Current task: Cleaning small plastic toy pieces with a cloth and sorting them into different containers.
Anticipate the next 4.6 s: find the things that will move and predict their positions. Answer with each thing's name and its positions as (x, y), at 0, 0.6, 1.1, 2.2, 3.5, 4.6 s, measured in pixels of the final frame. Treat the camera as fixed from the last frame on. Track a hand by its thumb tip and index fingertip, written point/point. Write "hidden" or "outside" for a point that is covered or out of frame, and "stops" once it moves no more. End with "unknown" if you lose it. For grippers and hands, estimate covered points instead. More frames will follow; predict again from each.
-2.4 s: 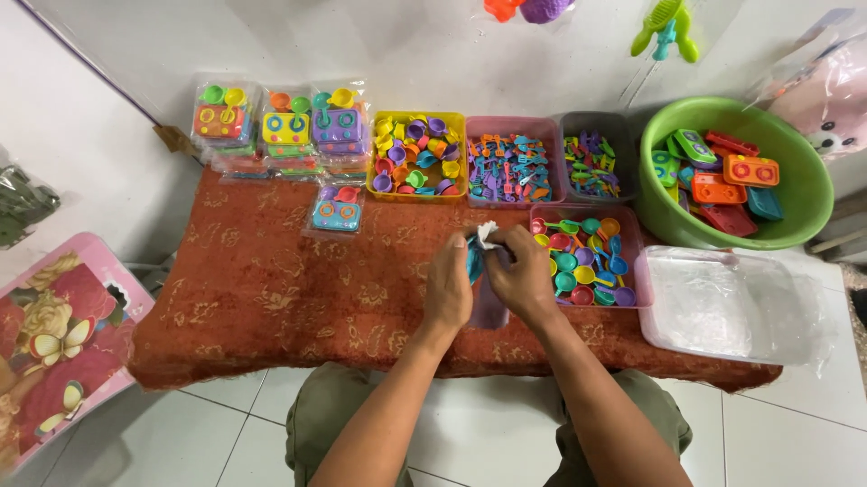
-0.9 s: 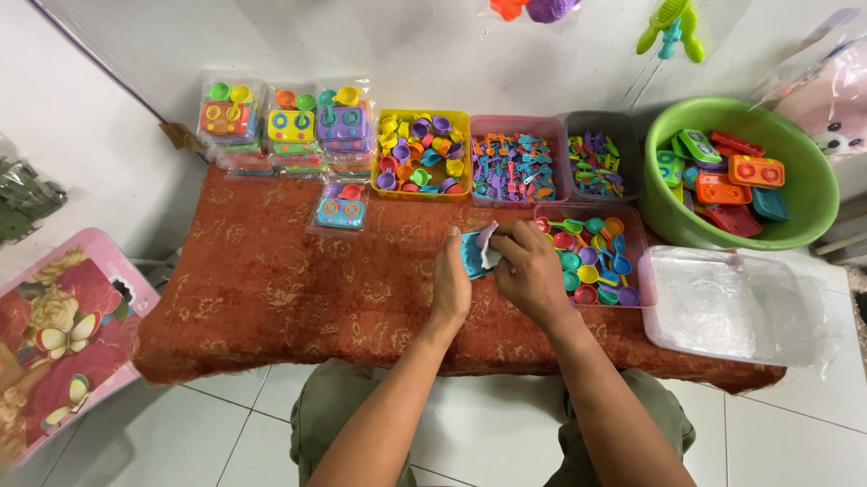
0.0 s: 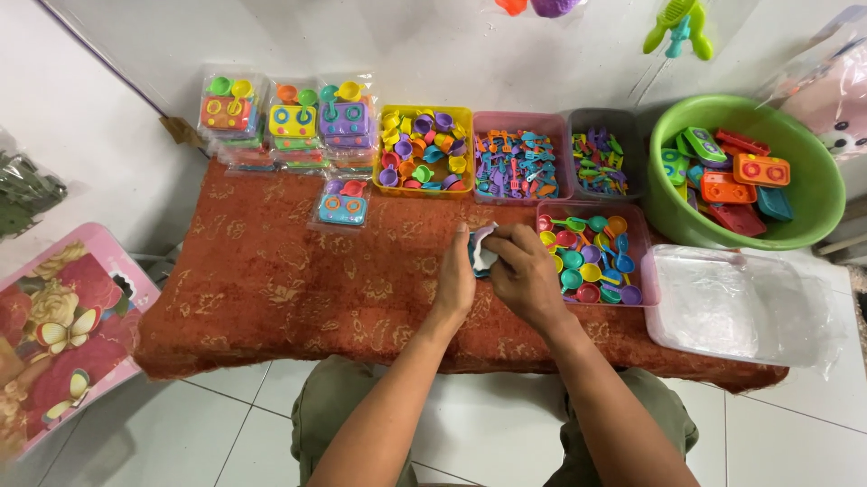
purple cloth: (482, 246) (478, 252) (501, 270) (487, 241) (548, 221) (477, 240)
blue toy stove: (475, 253) (468, 244) (471, 241) (479, 258) (491, 273) (494, 291)
left hand: (467, 226)/(495, 226) (447, 227)/(479, 215) (446, 223)/(478, 209) (469, 220)/(495, 224) (505, 290)/(485, 247) (457, 197)/(465, 218)
right hand: (500, 254)/(482, 246) (488, 260)/(480, 257) (498, 243)/(499, 237) (499, 252)/(486, 245) (570, 212)/(577, 209) (596, 183)/(592, 180)

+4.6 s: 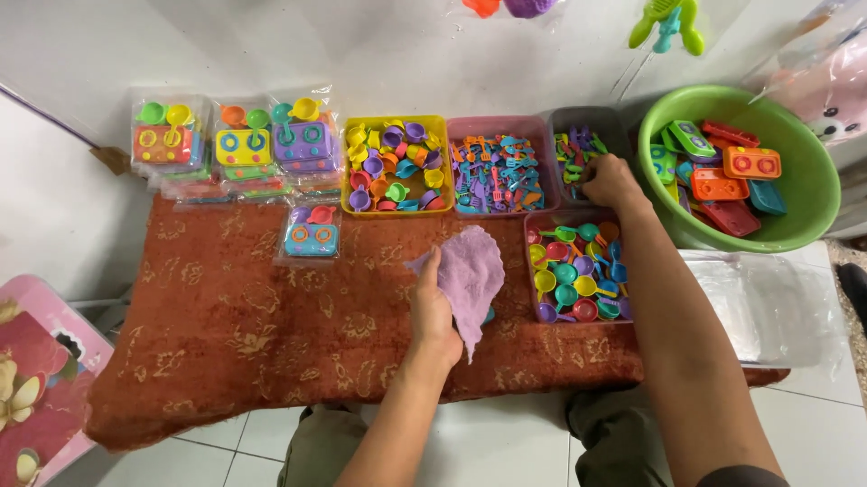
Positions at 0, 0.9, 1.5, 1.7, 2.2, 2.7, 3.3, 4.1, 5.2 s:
purple cloth: (467, 277) (464, 275) (463, 278) (464, 279) (471, 301) (470, 271) (479, 286) (477, 282) (470, 258)
small orange toy pieces: hidden hidden (591, 156) (584, 156) (458, 273) (461, 257) (472, 271) hidden hidden
left hand: (442, 235)/(451, 248) (444, 241)/(453, 249) (441, 241)/(444, 247) (435, 245)/(439, 246) (455, 239)/(474, 239) (456, 244)/(448, 243) (465, 244)/(478, 243) (464, 247)/(485, 248) (458, 249)/(485, 274)
right hand: (585, 185)/(579, 182) (562, 172)/(564, 165) (593, 164)/(585, 157) (591, 162)/(586, 154) (483, 278)/(465, 277) (494, 272)/(486, 262) (479, 284)/(472, 282) (482, 284)/(475, 285) (477, 281)/(474, 278)

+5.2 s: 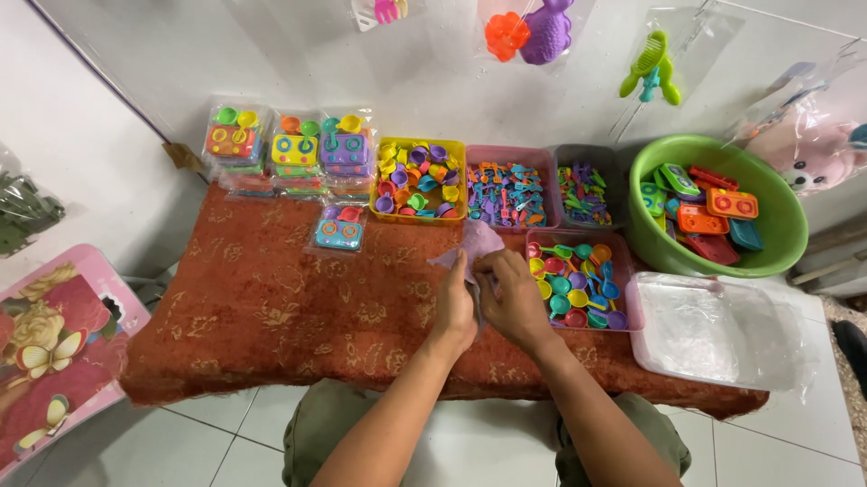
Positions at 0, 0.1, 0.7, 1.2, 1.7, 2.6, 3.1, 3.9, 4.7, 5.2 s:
purple cloth: (474, 249) (478, 258) (471, 249) (479, 265) (485, 271) (480, 260) (474, 267) (465, 257) (479, 261) (477, 257)
left hand: (465, 240)/(485, 264) (471, 245)/(493, 273) (470, 249)/(491, 255) (489, 239)/(472, 252) (485, 247)/(497, 242) (466, 249)/(492, 273) (462, 236)/(470, 237) (467, 251)/(474, 252) (480, 244)/(482, 235) (485, 257)/(480, 246)
right hand: (478, 276)/(476, 271) (489, 265)/(488, 261) (484, 272)/(481, 269) (494, 259)/(492, 258) (485, 262)/(487, 259) (475, 274)/(473, 270) (490, 251)/(511, 228) (473, 278)/(473, 258) (488, 267)/(487, 265) (494, 263)/(484, 258)

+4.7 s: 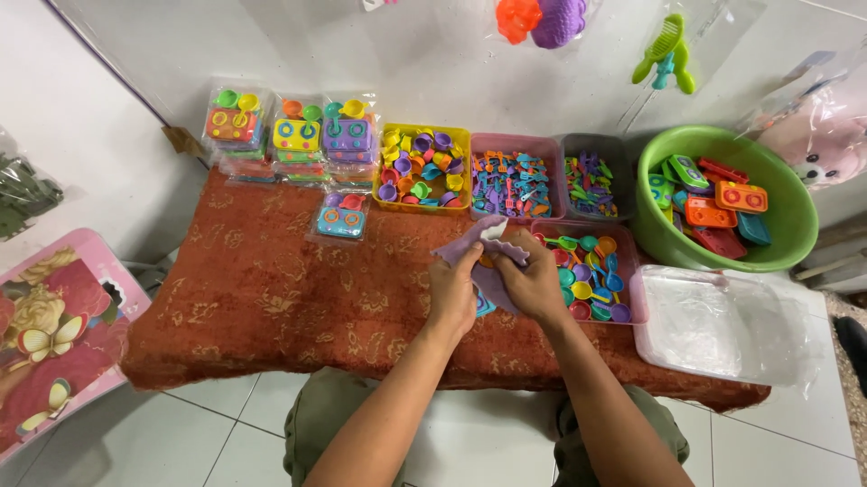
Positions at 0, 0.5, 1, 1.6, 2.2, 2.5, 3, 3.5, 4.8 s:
right hand: (493, 257)/(492, 256) (499, 253)/(489, 249) (502, 253)/(492, 247) (508, 248)/(496, 243) (507, 252)/(497, 245) (499, 250)/(491, 239) (506, 271)/(490, 250) (506, 257)/(486, 245) (494, 251)/(485, 246)

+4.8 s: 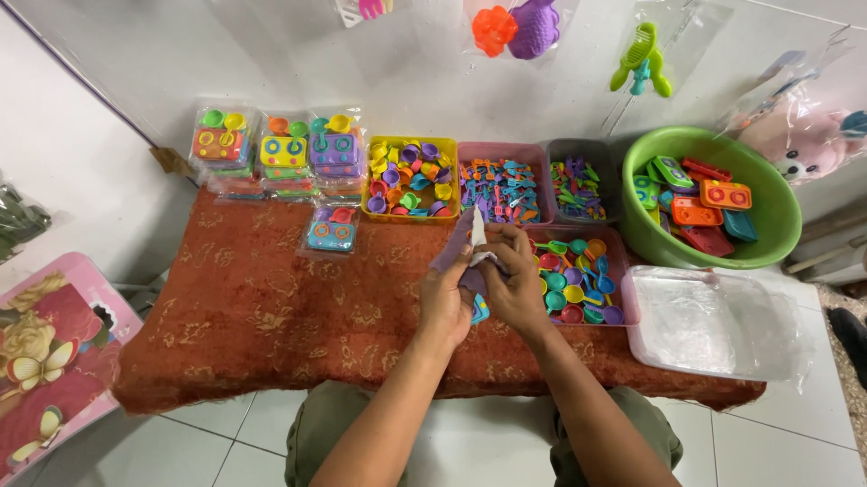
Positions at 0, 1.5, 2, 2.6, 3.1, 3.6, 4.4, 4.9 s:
purple cloth: (467, 246) (479, 252) (462, 252) (476, 258) (448, 242) (447, 236) (456, 240) (464, 253)
small orange toy pieces: hidden hidden (483, 259) (509, 237) hidden hidden hidden hidden
small pink-red toy pieces: hidden hidden hidden hidden hidden hidden (569, 160) (478, 227)
left hand: (472, 239)/(469, 237) (466, 246)/(483, 262) (462, 254)/(476, 263) (471, 251)/(474, 261) (429, 239)/(429, 232) (435, 246)/(438, 226) (445, 252)/(449, 230) (453, 237)/(477, 232)
right hand: (481, 258)/(472, 254) (477, 268)/(474, 266) (482, 264)/(480, 259) (514, 236)/(512, 234) (476, 279)/(477, 266) (588, 179)/(589, 175) (578, 163)/(575, 164) (492, 237)/(487, 235)

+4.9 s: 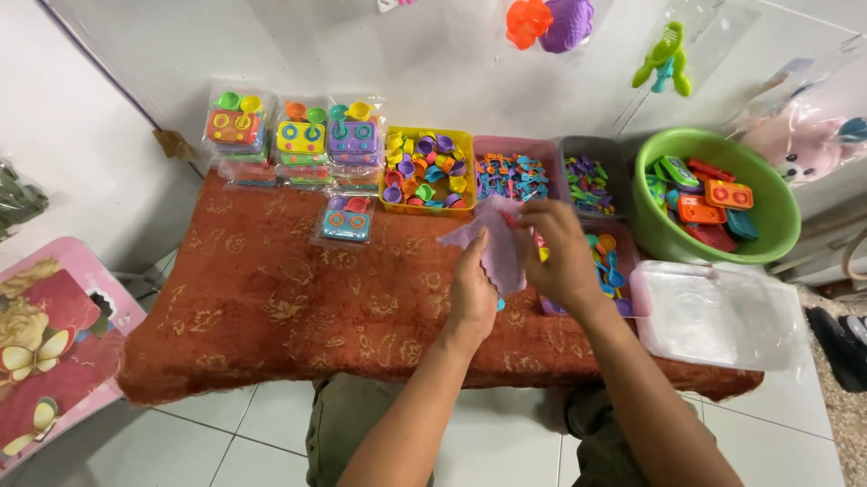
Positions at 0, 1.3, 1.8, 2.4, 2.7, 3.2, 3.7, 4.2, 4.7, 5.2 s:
left hand: (487, 227)/(507, 223) (509, 239)/(519, 246) (500, 246)/(509, 251) (495, 240)/(507, 239) (500, 238)/(513, 239) (492, 244)/(502, 245) (503, 241)/(512, 241) (502, 238)/(514, 240) stops
right hand: (523, 228)/(519, 225) (512, 249)/(510, 243) (514, 253)/(507, 249) (527, 252)/(516, 255) (526, 247)/(515, 247) (515, 258)/(501, 257) (519, 249)/(513, 238) (520, 250)/(512, 234) (522, 248)/(515, 233) (515, 251)/(507, 241)

